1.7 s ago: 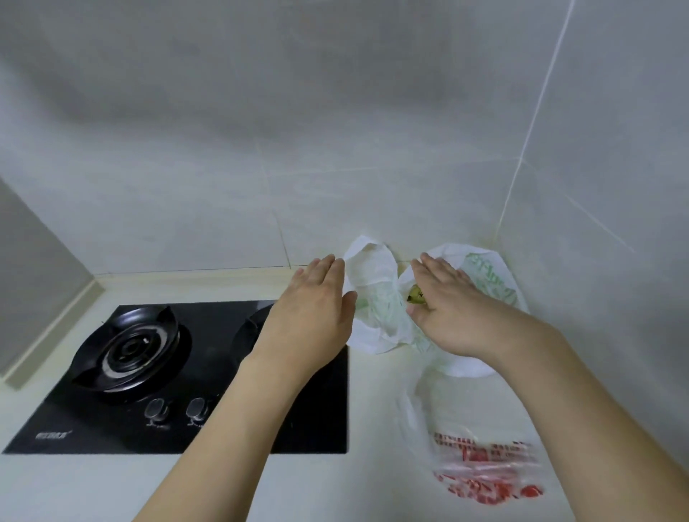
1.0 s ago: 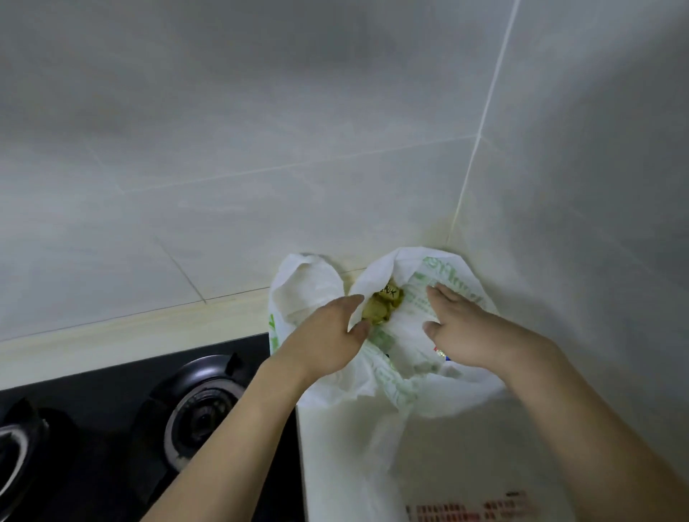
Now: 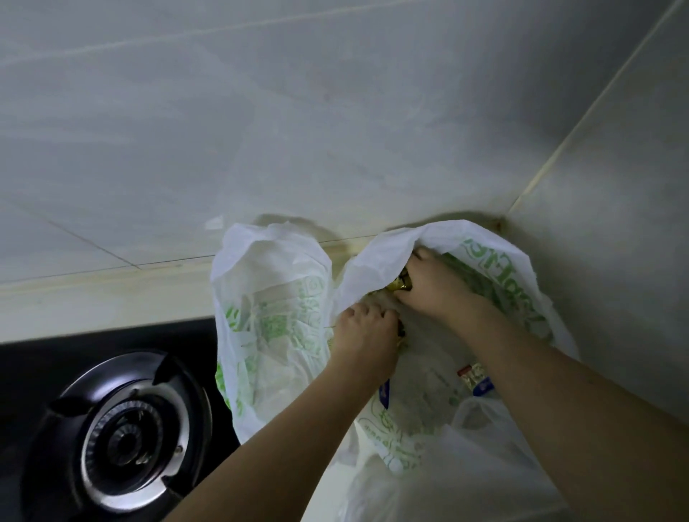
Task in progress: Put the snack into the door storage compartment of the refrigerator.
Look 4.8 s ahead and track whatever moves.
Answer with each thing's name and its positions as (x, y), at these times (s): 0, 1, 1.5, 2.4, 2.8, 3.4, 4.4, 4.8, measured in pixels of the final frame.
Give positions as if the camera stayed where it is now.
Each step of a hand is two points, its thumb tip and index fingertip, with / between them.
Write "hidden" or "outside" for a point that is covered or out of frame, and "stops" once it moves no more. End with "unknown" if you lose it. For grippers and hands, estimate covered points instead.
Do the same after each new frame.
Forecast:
gold foil snack packet: (399, 332) outside outside hidden hidden hidden hidden hidden
gold foil snack packet: (401, 281) (213, 426) outside hidden hidden hidden hidden hidden
left hand: (386, 335)/(388, 318) outside unknown
right hand: (394, 288)/(396, 254) (190, 517)/(246, 374) outside unknown

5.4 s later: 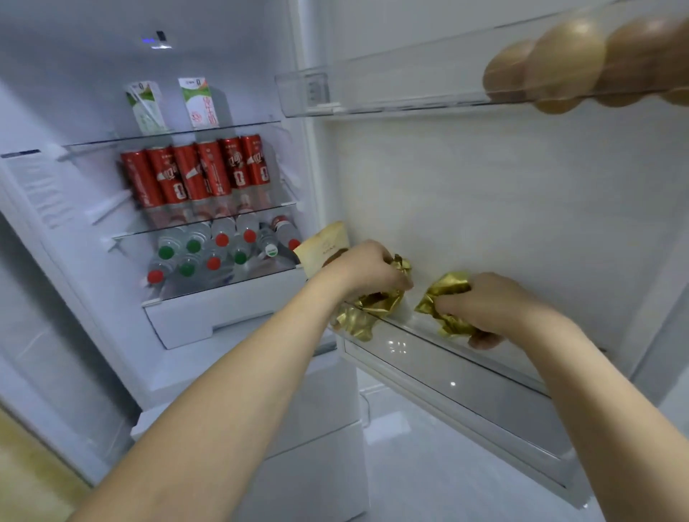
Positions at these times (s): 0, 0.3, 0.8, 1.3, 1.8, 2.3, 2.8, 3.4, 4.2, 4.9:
gold foil snack packet: (385, 291) (410, 311) (404, 322) (397, 321) (381, 319) (381, 319) (381, 319) hidden hidden hidden
gold foil snack packet: (450, 305) (457, 321) (456, 336) (426, 336) (406, 336) (406, 336) (406, 336) hidden hidden hidden
left hand: (413, 283)/(390, 283) (422, 326)/(409, 311) (408, 310)/(402, 298) (386, 294)/(390, 292) (385, 290)/(379, 275) (273, 311)/(256, 270) (129, 370)/(94, 334) outside unknown
right hand: (433, 306)/(445, 314) (443, 330)/(452, 333) (433, 345)/(456, 347) (426, 329)/(432, 348) (427, 296)/(442, 296) (317, 322)/(331, 278) (192, 362)/(198, 310) outside unknown

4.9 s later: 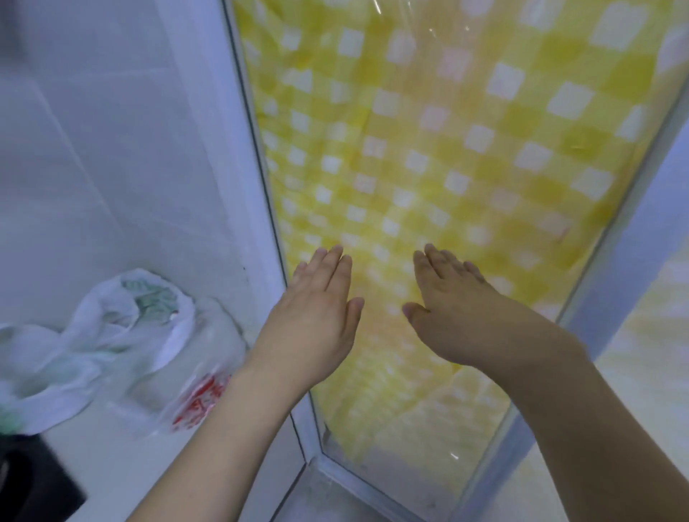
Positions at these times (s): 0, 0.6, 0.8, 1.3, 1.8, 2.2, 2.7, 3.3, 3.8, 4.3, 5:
small blue and white butter pack: hidden hidden hidden hidden (109, 346) (109, 346) hidden hidden hidden (141, 351) (140, 351)
small white and blue butter pack: hidden (166, 325) (166, 325) (166, 325) (166, 325) (166, 325) (164, 330) (160, 337) (148, 352) (158, 334) (157, 331)
left hand: (359, 292)/(345, 248) (102, 340)/(75, 302) (78, 334)/(53, 300) (75, 307)/(62, 291) (55, 306)/(51, 302) (107, 327)/(108, 327) (119, 364)/(120, 358) (122, 361)/(121, 356) (124, 356)/(121, 355) (143, 348)/(136, 343) (136, 351)/(132, 349)
right hand: (403, 293)/(416, 243) (172, 319)/(171, 272) (151, 316)/(148, 273) (145, 280)/(142, 258) (126, 285)/(129, 279) (145, 309)/(151, 305) (161, 332)/(169, 312) (150, 342)/(167, 326) (155, 341)/(159, 338) (157, 335)/(161, 327) (157, 330)/(158, 325)

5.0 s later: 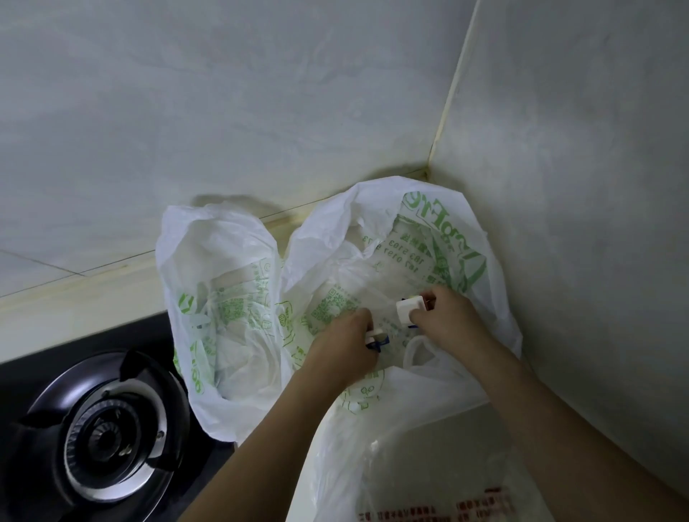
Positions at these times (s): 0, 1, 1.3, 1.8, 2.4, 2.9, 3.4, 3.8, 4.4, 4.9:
small blue and white butter pack: (376, 340) outside outside hidden hidden hidden hidden hidden hidden hidden
small white and blue butter pack: (411, 311) outside outside hidden hidden hidden hidden hidden hidden hidden
left hand: (372, 342)/(368, 334) outside outside unknown
right hand: (412, 313)/(417, 300) outside outside unknown

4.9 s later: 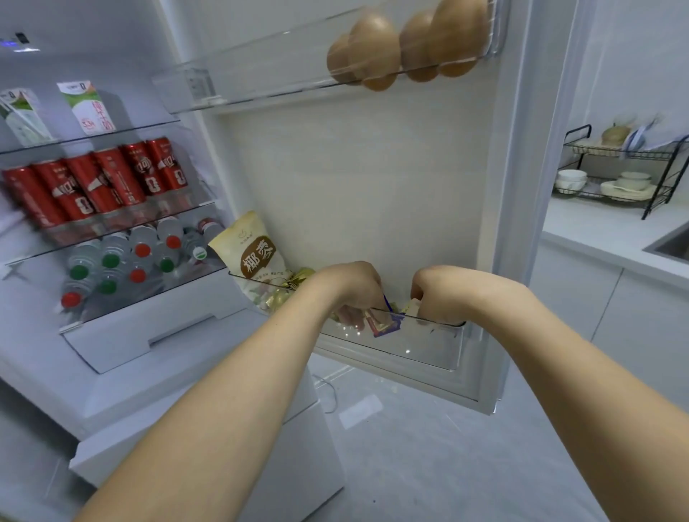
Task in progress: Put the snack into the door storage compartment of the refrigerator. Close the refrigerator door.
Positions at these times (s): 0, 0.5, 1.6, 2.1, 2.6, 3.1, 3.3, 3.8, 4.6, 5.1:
small blue and white butter pack: (383, 320) (380, 319) (400, 334) stops
small white and blue butter pack: (413, 312) (412, 334) (434, 342) stops
left hand: (385, 314)/(372, 312) (385, 313)/(381, 314) (430, 289)/(419, 258) (665, 337)/(652, 286) outside unknown
right hand: (430, 310)/(430, 312) (424, 304)/(420, 298) (478, 304)/(486, 294) outside unknown

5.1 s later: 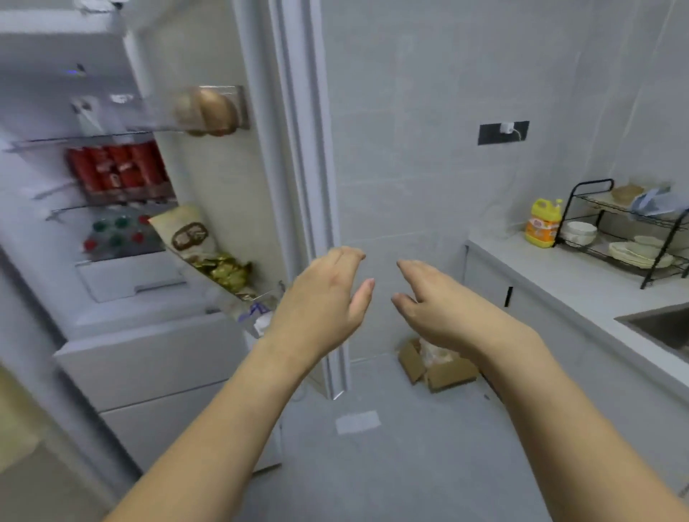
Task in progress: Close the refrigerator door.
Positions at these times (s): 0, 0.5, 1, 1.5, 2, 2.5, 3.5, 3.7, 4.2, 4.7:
white refrigerator door: (237, 183) (237, 183) (237, 183) (262, 185) (259, 189) (192, 196) (70, 186) (66, 183) (53, 171) (39, 161)
left hand: (370, 279)/(361, 254) (192, 305)/(181, 279) (214, 285)/(202, 262) (280, 263)/(255, 241) (283, 254)/(256, 226) (222, 248)/(166, 213) outside outside outside outside
right hand: (393, 287)/(398, 256) (221, 303)/(222, 277) (255, 256)/(245, 221) (325, 194)/(329, 160) (324, 188)/(315, 169) (241, 222)/(217, 186) (42, 263)/(21, 192) (22, 255)/(4, 185) (4, 247)/outside outside

